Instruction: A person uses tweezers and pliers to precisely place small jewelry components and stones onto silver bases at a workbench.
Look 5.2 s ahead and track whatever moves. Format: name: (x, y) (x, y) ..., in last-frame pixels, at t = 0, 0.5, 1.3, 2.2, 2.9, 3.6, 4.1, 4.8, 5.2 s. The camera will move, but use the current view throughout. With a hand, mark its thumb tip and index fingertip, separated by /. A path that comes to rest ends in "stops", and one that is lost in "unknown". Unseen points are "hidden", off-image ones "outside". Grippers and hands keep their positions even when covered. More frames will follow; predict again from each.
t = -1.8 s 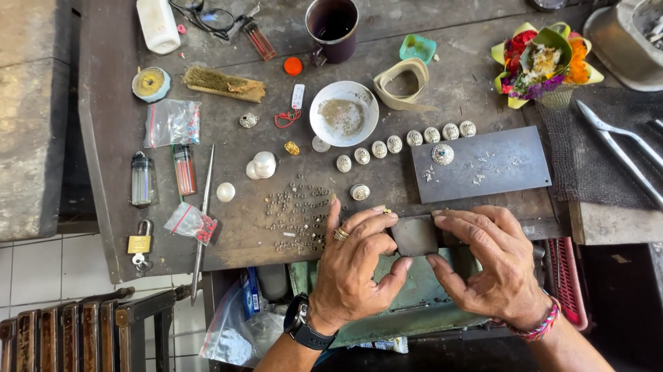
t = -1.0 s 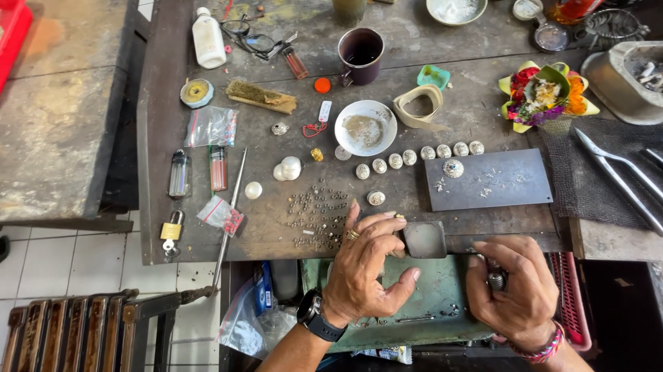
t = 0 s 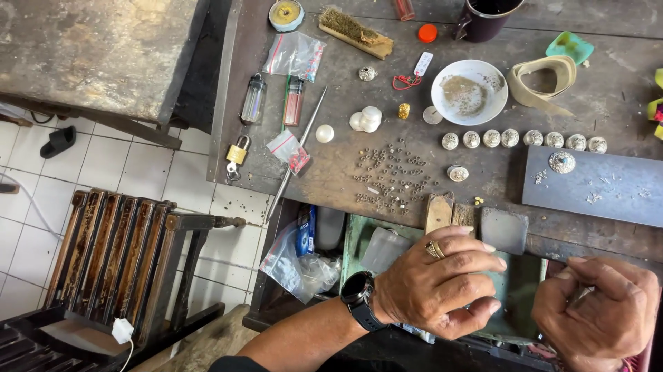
small zip bag of red beads: (289, 151) (289, 151) (289, 151) (289, 151) (294, 150) (218, 98) (260, 98) (249, 93) (265, 114)
left hand: (497, 299)/(489, 288) (491, 291)/(490, 291) (534, 299)/(516, 296) (326, 167)/(300, 157) (292, 148)/(273, 141) (202, 100)/(185, 96) (243, 100)/(239, 95) (232, 95)/(228, 89) (250, 95)/(243, 103)
right hand: (580, 272)/(582, 268) (596, 287)/(577, 270) (630, 284)/(603, 270) (576, 271)/(596, 278) (574, 273)/(592, 278) (555, 299)/(574, 276) (560, 284)/(582, 271) (559, 275)/(577, 274) (556, 277)/(568, 280)

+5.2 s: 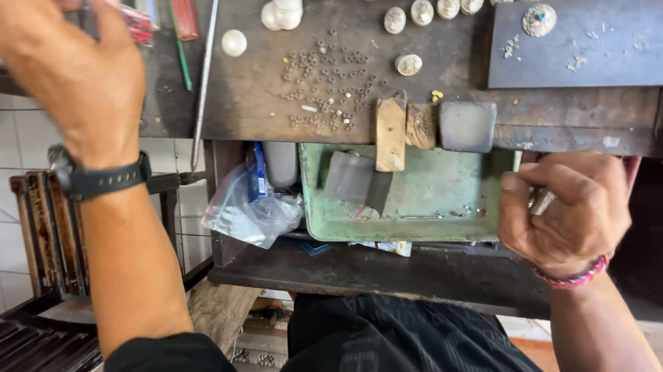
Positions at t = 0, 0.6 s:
left hand: outside/(71, 6) (286, 153)/(267, 162)
right hand: (519, 168)/(533, 170) outside

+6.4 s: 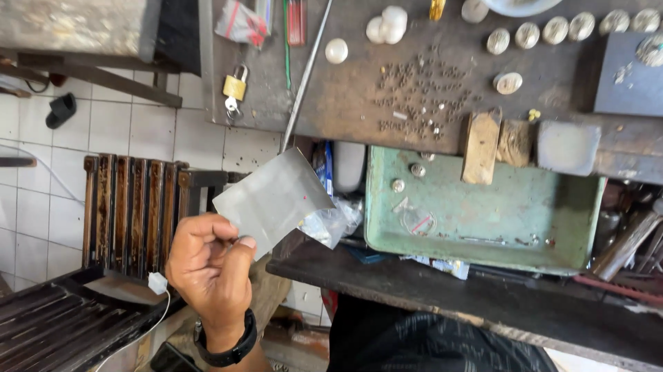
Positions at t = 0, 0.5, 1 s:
folded grey sandpaper sheet: (271, 202) (323, 186) (335, 165)
left hand: (246, 238)/(233, 234) (303, 220)/(315, 211) (343, 190)/(339, 178)

